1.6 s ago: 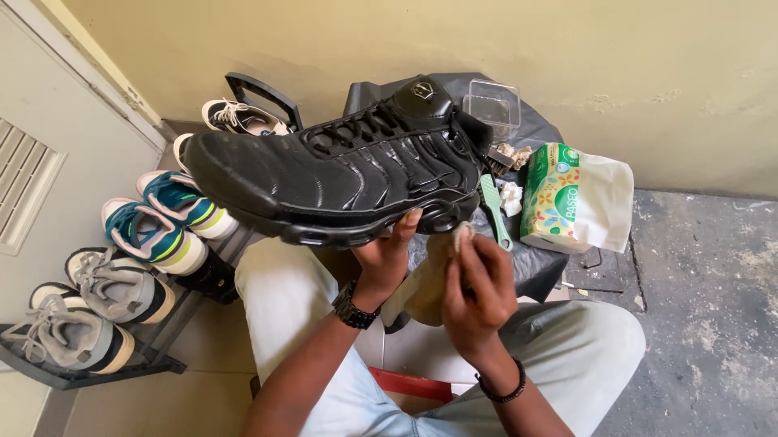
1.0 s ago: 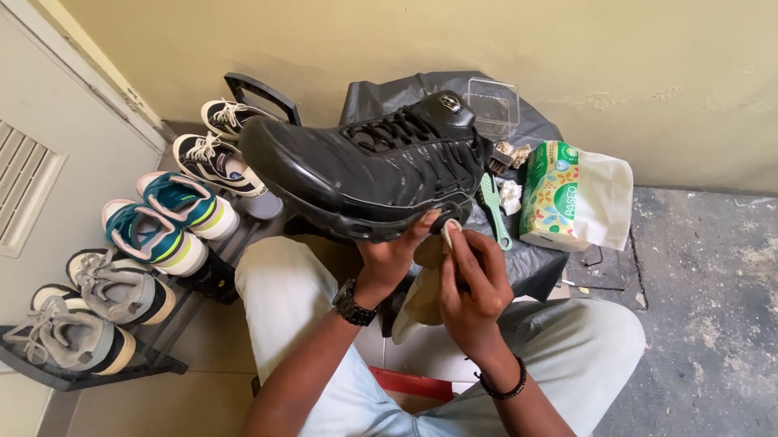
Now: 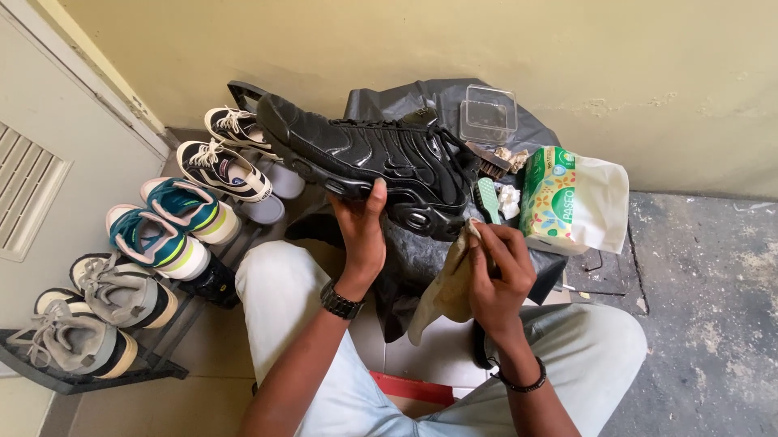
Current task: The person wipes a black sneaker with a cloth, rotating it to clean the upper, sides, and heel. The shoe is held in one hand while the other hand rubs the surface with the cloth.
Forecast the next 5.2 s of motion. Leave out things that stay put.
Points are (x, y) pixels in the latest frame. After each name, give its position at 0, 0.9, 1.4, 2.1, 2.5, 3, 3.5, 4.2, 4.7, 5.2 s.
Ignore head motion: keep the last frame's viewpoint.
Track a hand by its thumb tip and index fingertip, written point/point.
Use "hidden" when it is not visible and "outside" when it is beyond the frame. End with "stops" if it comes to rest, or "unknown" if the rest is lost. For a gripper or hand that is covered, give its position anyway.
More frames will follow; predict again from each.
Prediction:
black sneaker: (371, 164) (375, 164) (381, 172) (384, 173) (390, 176) (386, 174) (407, 185) (421, 210) (432, 201) (428, 190)
beige cloth: (447, 285) (474, 282) (454, 282) (446, 283) (448, 282) (439, 281) (455, 293) (482, 283) (476, 283) (465, 278)
left hand: (385, 181)/(343, 162) (387, 178)/(364, 163) (417, 203)/(378, 168) (427, 207)/(382, 170) (430, 210)/(384, 170) (425, 204)/(380, 168) (389, 194)/(389, 185) (418, 211)/(450, 224) (385, 213)/(400, 229) (437, 239)/(377, 179)
right hand: (477, 234)/(478, 215) (495, 228)/(502, 213) (466, 227)/(470, 211) (464, 232)/(468, 217) (470, 224)/(471, 211) (463, 235)/(468, 217) (480, 229)/(475, 211) (476, 223)/(485, 181) (470, 211)/(471, 196) (463, 198)/(470, 174)

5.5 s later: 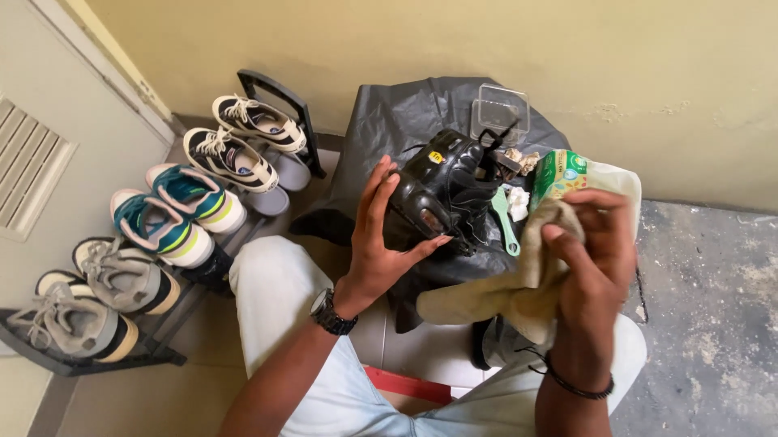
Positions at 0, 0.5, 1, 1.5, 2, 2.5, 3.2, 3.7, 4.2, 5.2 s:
beige cloth: (517, 285) (436, 276) (442, 272) (428, 275) (429, 268) (445, 270) (444, 281) (439, 285) stops
right hand: (547, 227)/(570, 197) (436, 208)/(423, 197) (455, 215)/(435, 208) (459, 241)/(443, 238) (451, 232)/(442, 226) (460, 226)/(450, 216) (449, 202)/(434, 191) (467, 231)/(457, 216) (474, 241)/(480, 220) (476, 236)/(483, 212)

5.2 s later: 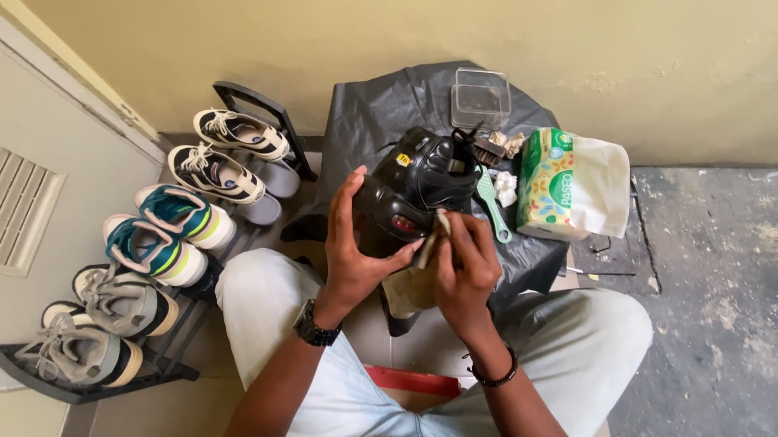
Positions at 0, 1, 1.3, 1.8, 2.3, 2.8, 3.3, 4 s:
beige cloth: (413, 283) (401, 288) (399, 286) (394, 290) (389, 301) (401, 283) stops
left hand: (420, 236)/(354, 174) (413, 235)/(352, 174) (403, 229)/(345, 174) (397, 222)/(339, 172) (398, 218)/(338, 171) (402, 226)/(344, 177) (400, 223)/(342, 177) (396, 220)/(338, 176)
right hand: (446, 229)/(450, 204) (429, 235)/(438, 211) (427, 240)/(434, 218) (423, 239)/(427, 214) (422, 246)/(420, 227) (429, 228)/(429, 209) (438, 233)/(442, 210) (439, 228)/(437, 209)

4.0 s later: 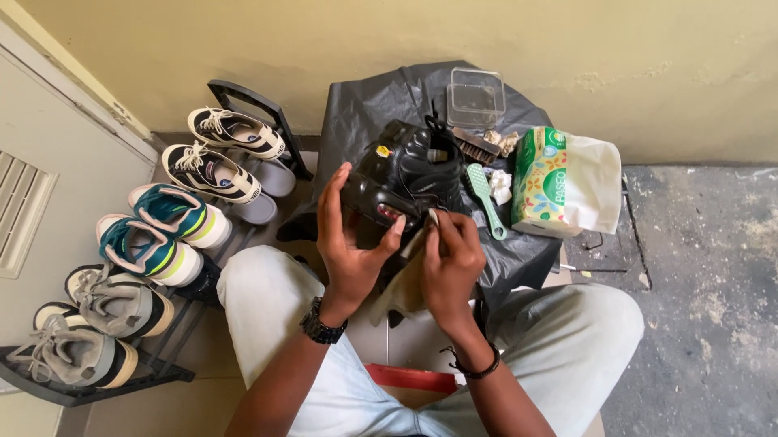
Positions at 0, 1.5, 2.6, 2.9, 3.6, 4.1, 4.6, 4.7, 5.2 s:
black sneaker: (404, 178) (404, 184) (401, 180) (404, 179) (401, 173) (393, 169) (389, 174) stops
beige cloth: (404, 285) (410, 285) (454, 293) (423, 293) (416, 291) (418, 291) (414, 291) (417, 291) (427, 286)
left hand: (396, 217)/(338, 173) (399, 223)/(340, 179) (391, 220)/(330, 175) (394, 219)/(332, 176) (392, 210)/(329, 172) (387, 206)/(322, 171) (388, 212)/(322, 178) (387, 213)/(321, 179) (381, 211)/(315, 177)
right hand: (438, 225)/(436, 206) (440, 228)/(438, 213) (471, 232)/(471, 223) (443, 235)/(447, 221) (430, 233)/(429, 219) (437, 234)/(434, 221) (439, 233)/(435, 217) (445, 232)/(444, 217) (454, 232)/(453, 216)

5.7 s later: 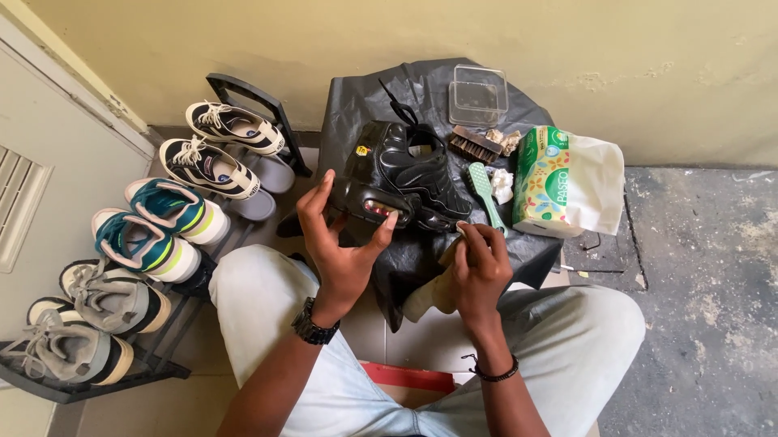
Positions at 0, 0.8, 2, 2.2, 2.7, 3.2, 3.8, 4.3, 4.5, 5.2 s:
black sneaker: (400, 177) (413, 190) (409, 196) (411, 195) (416, 195) (420, 199) (413, 198) (405, 192) (399, 188) (391, 174)
beige cloth: (436, 289) (435, 298) (434, 302) (431, 297) (436, 303) (436, 309) (436, 303) (463, 298) (491, 289) (465, 259)
left hand: (393, 218)/(326, 176) (413, 232)/(352, 189) (408, 239)/(347, 197) (412, 238)/(350, 197) (414, 240)/(357, 197) (416, 241)/(362, 200) (413, 240)/(358, 197) (406, 239)/(347, 194) (399, 234)/(337, 191) (384, 217)/(321, 177)
right hand: (463, 236)/(460, 223) (457, 240)/(455, 227) (457, 247)/(453, 237) (451, 247)/(446, 236) (454, 249)/(450, 235) (460, 249)/(453, 236) (458, 247)/(451, 235) (500, 238)/(498, 227) (530, 234)/(533, 220) (487, 231)/(523, 213)

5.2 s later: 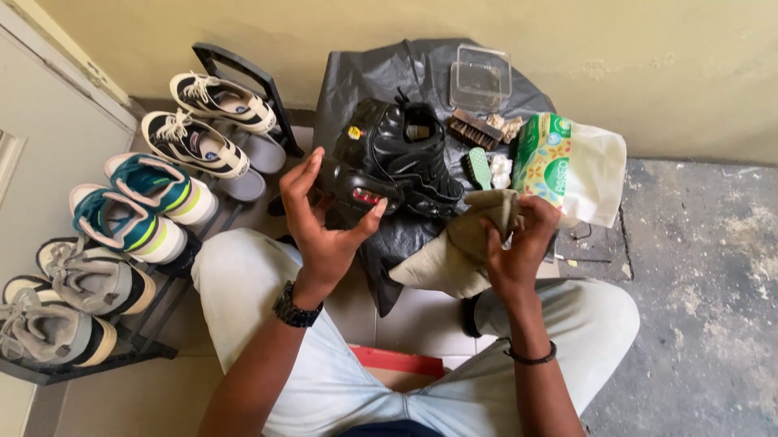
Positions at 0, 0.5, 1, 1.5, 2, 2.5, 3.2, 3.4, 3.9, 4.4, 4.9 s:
black sneaker: (390, 158) (388, 163) (385, 162) (385, 162) (389, 165) (392, 166) (388, 165) (390, 165) (390, 167) (394, 172) (397, 177)
beige cloth: (462, 249) (477, 240) (463, 233) (484, 226) (488, 223) (490, 222) (487, 220) stops
left hand: (382, 204)/(315, 159) (380, 205)/(314, 159) (378, 205)/(312, 160) (379, 206)/(313, 161) (383, 209)/(319, 164) (386, 209)/(320, 165) (384, 210)/(318, 164) (385, 210)/(320, 164) (391, 214)/(324, 167) (397, 218)/(333, 171) (403, 223)/(338, 176)
right hand: (485, 221)/(524, 203) (426, 280)/(403, 270) (449, 245)/(451, 237) (432, 221)/(428, 215) (441, 218)/(434, 211) (442, 216)/(437, 213) (456, 224)/(450, 219) (460, 217)/(449, 206) (445, 224)/(439, 216) (449, 221)/(446, 214) (447, 223)/(447, 217)

